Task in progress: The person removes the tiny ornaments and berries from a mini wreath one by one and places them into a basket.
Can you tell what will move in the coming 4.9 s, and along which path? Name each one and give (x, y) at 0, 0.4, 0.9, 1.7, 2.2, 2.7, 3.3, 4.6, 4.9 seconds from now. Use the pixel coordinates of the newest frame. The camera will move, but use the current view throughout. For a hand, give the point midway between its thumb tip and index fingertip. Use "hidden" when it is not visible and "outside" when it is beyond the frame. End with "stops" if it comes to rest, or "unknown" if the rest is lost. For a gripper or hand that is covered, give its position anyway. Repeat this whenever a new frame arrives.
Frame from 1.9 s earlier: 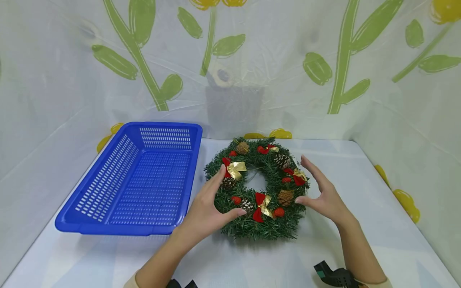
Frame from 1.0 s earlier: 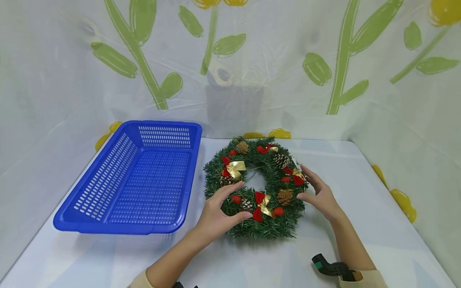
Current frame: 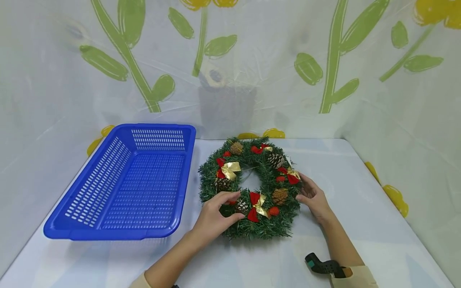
small white-tipped pine cone: (242, 206) (242, 206) (241, 208) (240, 206) (239, 206) (239, 204) (237, 199) (234, 201) (227, 197)
left hand: (241, 207) (241, 207) (241, 210) (239, 208) (239, 207) (239, 205) (234, 199) (230, 202) (222, 199)

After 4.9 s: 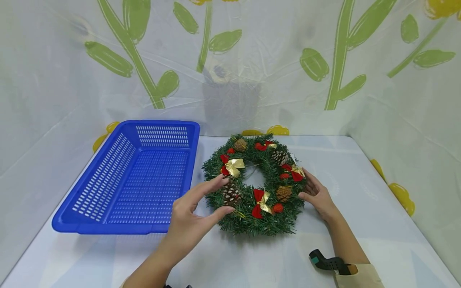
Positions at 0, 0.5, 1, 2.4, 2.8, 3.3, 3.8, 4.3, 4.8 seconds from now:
small white-tipped pine cone: (231, 194) (215, 182) (200, 174) (178, 164) (175, 162) (169, 154) (161, 137) (161, 126) (161, 136)
left hand: (226, 195) (210, 183) (195, 176) (172, 165) (169, 162) (164, 151) (154, 133) (155, 122) (155, 133)

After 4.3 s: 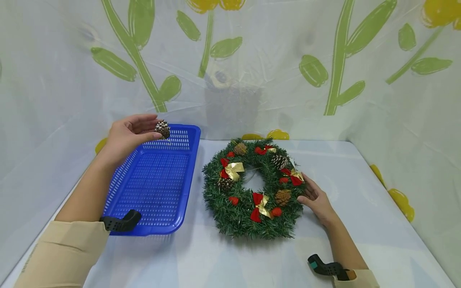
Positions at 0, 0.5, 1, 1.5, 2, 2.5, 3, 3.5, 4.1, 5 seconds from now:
small white-tipped pine cone: (162, 130) (162, 139) (162, 153) (169, 158) (173, 162) (177, 163) stops
left hand: (157, 125) (156, 135) (157, 150) (165, 155) (169, 160) (171, 159) (167, 147) (169, 128) (185, 120) (210, 126)

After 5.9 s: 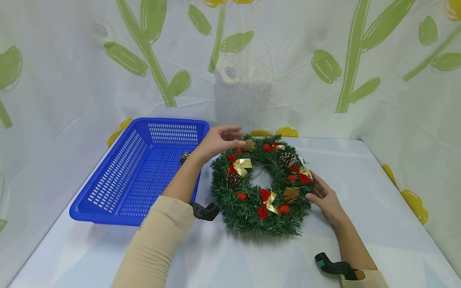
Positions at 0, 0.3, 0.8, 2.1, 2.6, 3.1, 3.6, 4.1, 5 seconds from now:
left hand: (241, 135) (247, 138) (251, 138) (243, 180) (244, 193) (242, 195) stops

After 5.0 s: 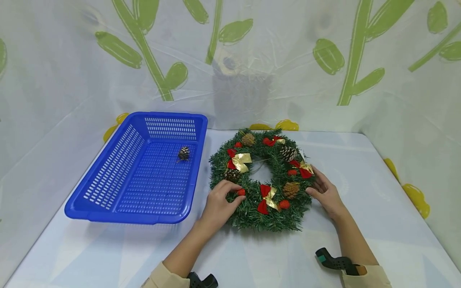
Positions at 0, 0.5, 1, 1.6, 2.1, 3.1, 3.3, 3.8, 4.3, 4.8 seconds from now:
small red berry: (241, 192) (241, 191) (241, 190) (239, 186) (238, 185) (240, 183) (242, 180) (247, 167) (250, 162) (252, 157)
left hand: (242, 195) (243, 192) (243, 192) (241, 188) (241, 186) (243, 184) (244, 182) (250, 169) (254, 163) (255, 158)

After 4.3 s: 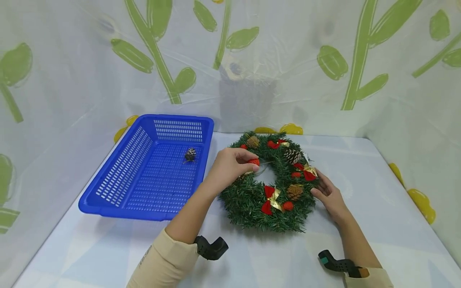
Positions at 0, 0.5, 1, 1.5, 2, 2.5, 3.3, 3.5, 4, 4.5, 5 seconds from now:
small red berry: (254, 162) (256, 158) (247, 159) (235, 158) (217, 158) (201, 150) (171, 147) (168, 145) (166, 144) (170, 151) (178, 154)
left hand: (258, 164) (259, 159) (248, 160) (234, 160) (215, 158) (201, 152) (169, 147) (168, 145) (165, 144) (168, 150) (177, 153)

